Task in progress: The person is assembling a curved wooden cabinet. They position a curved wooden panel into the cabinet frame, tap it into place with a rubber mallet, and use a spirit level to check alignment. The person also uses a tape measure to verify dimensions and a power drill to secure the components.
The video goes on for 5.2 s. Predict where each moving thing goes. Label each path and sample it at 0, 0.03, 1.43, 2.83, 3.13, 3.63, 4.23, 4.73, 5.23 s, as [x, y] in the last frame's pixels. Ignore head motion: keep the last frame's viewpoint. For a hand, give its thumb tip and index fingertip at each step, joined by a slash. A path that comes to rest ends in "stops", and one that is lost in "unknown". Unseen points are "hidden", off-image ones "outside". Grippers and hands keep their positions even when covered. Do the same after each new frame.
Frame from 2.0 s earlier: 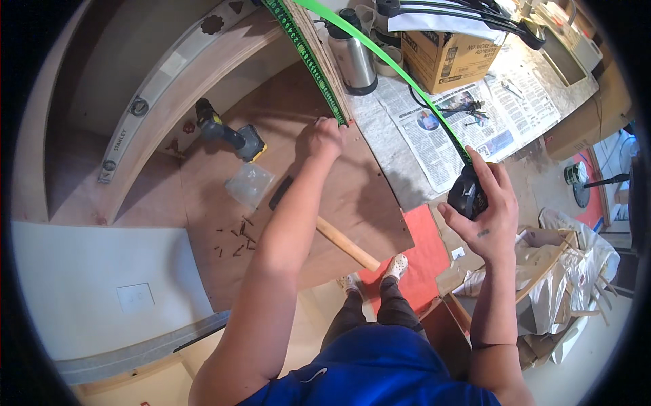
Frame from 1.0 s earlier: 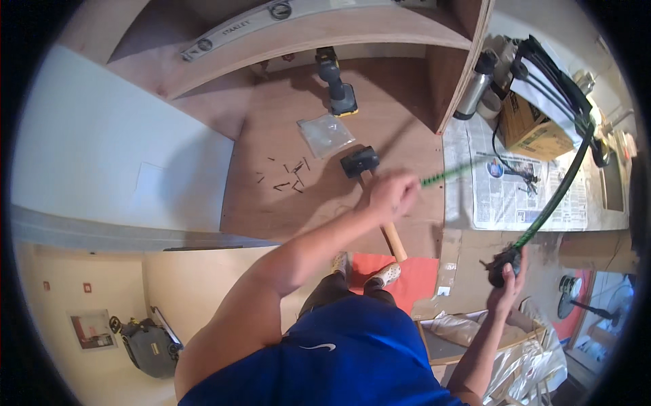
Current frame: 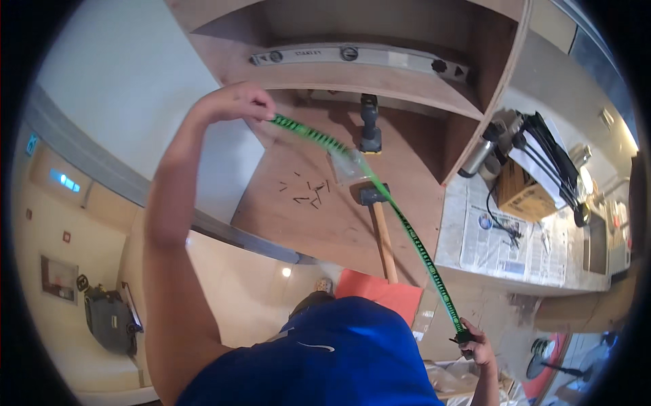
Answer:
black tape measure with green blade: [466, 340] [465, 338] [452, 219] stops
silver Stanley spirit level: [368, 55] [368, 55] [350, 47] [324, 161] [353, 154] [356, 167] [288, 218] stops
clear plastic bag: [349, 165] [349, 165] [349, 165] [405, 152] stops
rubber mallet with wooden handle: [380, 221] [380, 221] [380, 221] [380, 221] [382, 218] [385, 238] [388, 243] stops
left hand: [268, 116]/[263, 119] [270, 115]/[266, 118] [323, 50]/[316, 43] [298, 176]/[291, 173] [331, 164]/[326, 160] [331, 164]/[332, 149] [283, 224]/[281, 213] [288, 231]/[286, 223] [287, 231]/[286, 224]
right hand: [463, 349]/[462, 322] [463, 346]/[462, 318] [448, 223]/[460, 201] [412, 178]/[422, 162] [377, 245]/[391, 234] [386, 270]/[400, 256] [301, 370]/[305, 371] [307, 358]/[312, 358] [298, 365]/[304, 366]

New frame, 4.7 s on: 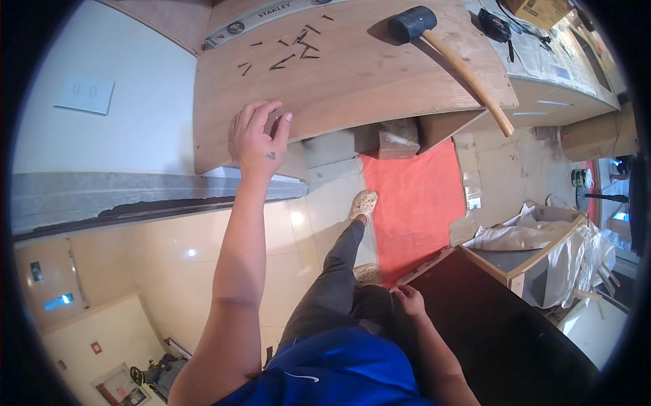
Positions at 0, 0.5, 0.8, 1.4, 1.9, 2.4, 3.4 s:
left hand: [288, 116]/[279, 106] [287, 115]/[279, 106] [289, 115]/[280, 107] [289, 115]/[281, 108] [289, 117]/[282, 110] [292, 126]/[286, 113] [291, 161]/[269, 130]
right hand: [396, 291]/[399, 289] [390, 307]/[394, 303] [392, 307]/[397, 304] [386, 305]/[391, 301] [389, 309]/[392, 306] [412, 307]/[410, 300] [486, 50]/[472, 51]

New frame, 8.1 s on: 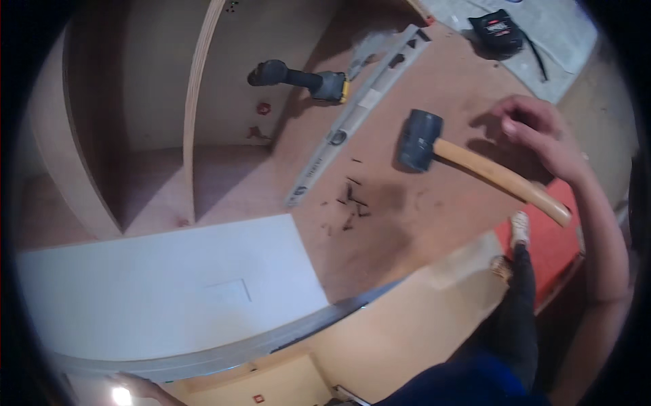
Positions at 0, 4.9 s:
right hand: [502, 123]/[493, 117] [535, 104]/[539, 107]

